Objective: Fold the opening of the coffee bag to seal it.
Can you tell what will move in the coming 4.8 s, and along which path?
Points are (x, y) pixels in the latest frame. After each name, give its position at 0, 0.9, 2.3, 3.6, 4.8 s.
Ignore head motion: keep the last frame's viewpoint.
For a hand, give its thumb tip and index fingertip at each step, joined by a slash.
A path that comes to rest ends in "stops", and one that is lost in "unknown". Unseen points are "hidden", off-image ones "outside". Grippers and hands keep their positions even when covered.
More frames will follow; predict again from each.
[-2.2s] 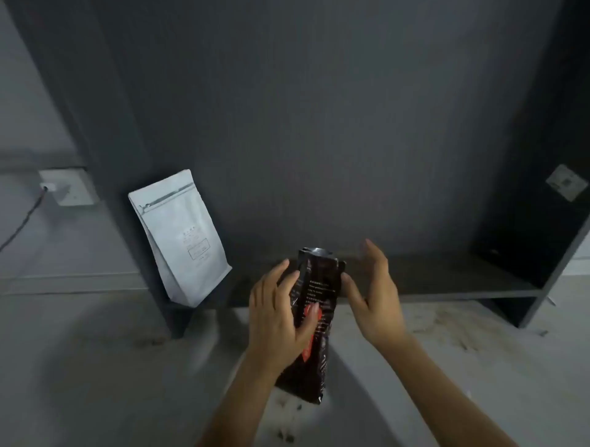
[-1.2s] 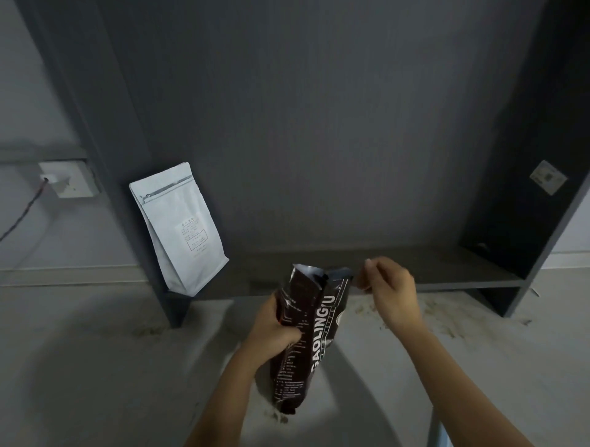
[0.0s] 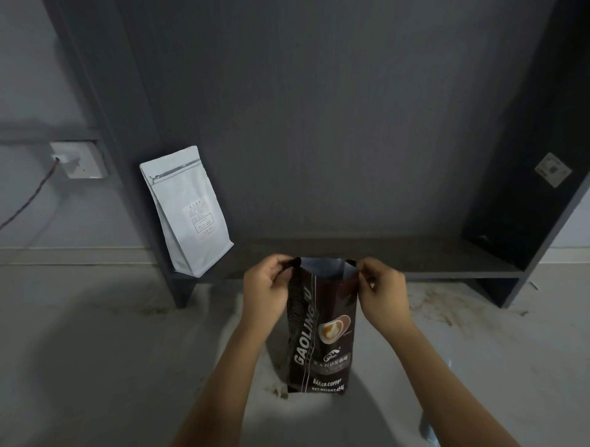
dark brown coffee bag: (322, 327) (326, 330) (330, 335) (325, 334) (325, 340)
left hand: (288, 270)/(299, 260) (338, 360)/(312, 301) (320, 315)/(315, 319) (311, 300)/(315, 290) (314, 315)/(308, 296)
right hand: (360, 274)/(356, 281) (308, 272)/(313, 279) (333, 315)/(332, 313) (339, 300)/(335, 295) (346, 327)/(340, 296)

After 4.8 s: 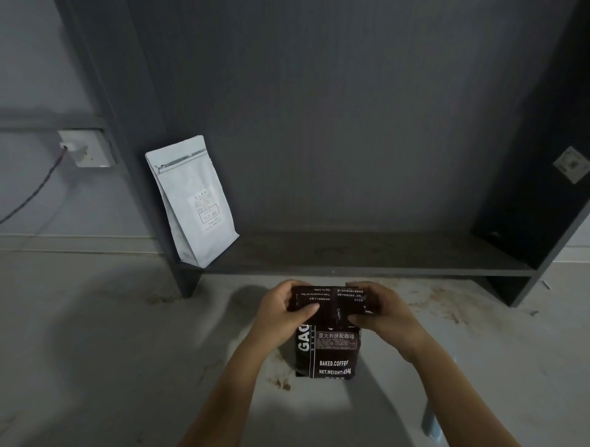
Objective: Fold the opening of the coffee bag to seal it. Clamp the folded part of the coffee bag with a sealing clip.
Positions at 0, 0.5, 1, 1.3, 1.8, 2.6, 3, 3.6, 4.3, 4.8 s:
dark brown coffee bag: (328, 334) (328, 339) (327, 345) (328, 347) (329, 345) (329, 341) (334, 341) (333, 333) (332, 335) (332, 340)
light blue sealing clip: (433, 424) (433, 424) (433, 424) (433, 424) (433, 424) (433, 424) (433, 424) (438, 414) (354, 309) (336, 333)
left hand: (318, 308)/(313, 289) (312, 311)/(310, 307) (309, 303)/(308, 311) (302, 308)/(305, 314) (302, 306)/(307, 312) (313, 318)/(317, 315) (315, 310)/(312, 296) (309, 318)/(326, 310) (307, 311)/(324, 314) (306, 301)/(311, 330)
right hand: (350, 322)/(345, 290) (339, 314)/(336, 293) (328, 303)/(324, 305) (330, 305)/(326, 308) (346, 307)/(345, 310) (354, 311)/(355, 308) (359, 318)/(371, 327) (442, 368)/(458, 356) (361, 318)/(359, 310) (342, 344)/(338, 340)

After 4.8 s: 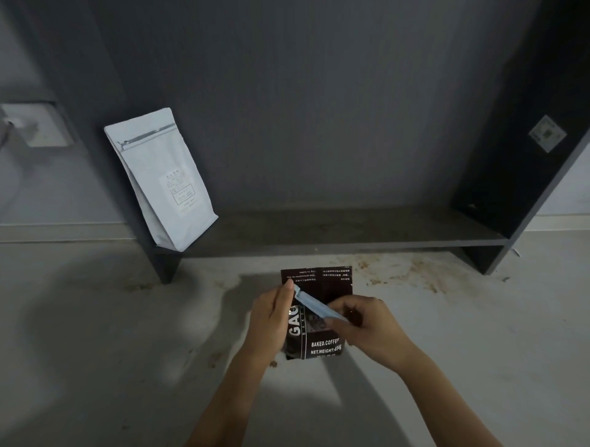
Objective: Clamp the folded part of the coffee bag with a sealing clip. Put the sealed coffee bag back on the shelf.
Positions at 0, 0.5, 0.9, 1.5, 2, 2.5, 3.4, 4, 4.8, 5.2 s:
dark brown coffee bag: (316, 316) (317, 316) (314, 312) (318, 316) (319, 319) (320, 319) (319, 317) (322, 321) (316, 309) (255, 212)
light blue sealing clip: (320, 309) (323, 309) (327, 289) (349, 281) (314, 290) (312, 288) (314, 286) (318, 288) (310, 279) (236, 175)
left hand: (289, 280)/(295, 308) (290, 284)/(301, 302) (287, 282)/(298, 300) (309, 297)/(283, 285) (317, 299)/(304, 285) (315, 300)/(303, 280) (288, 287)/(295, 284) (296, 290)/(303, 292) (305, 338)/(293, 296) (263, 239)/(243, 216)
right hand: (326, 319)/(322, 316) (329, 314)/(332, 313) (361, 286)/(357, 302) (378, 282)/(375, 281) (343, 284)/(345, 277) (335, 281)/(335, 282) (335, 280)/(335, 280) (349, 295)/(338, 292) (324, 340)/(328, 303) (277, 230)/(283, 203)

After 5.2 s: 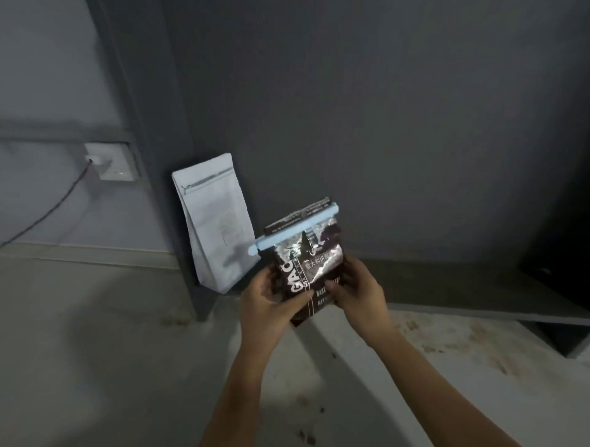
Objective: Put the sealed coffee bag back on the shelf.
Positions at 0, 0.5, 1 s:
dark brown coffee bag: (305, 263) (259, 237) (259, 239)
light blue sealing clip: (295, 229) (244, 211) (241, 210)
left hand: (312, 293)/(293, 268) (274, 255)/(257, 246) (273, 265)/(255, 253)
right hand: (327, 284)/(334, 254) (276, 256)/(284, 232) (277, 266)/(285, 234)

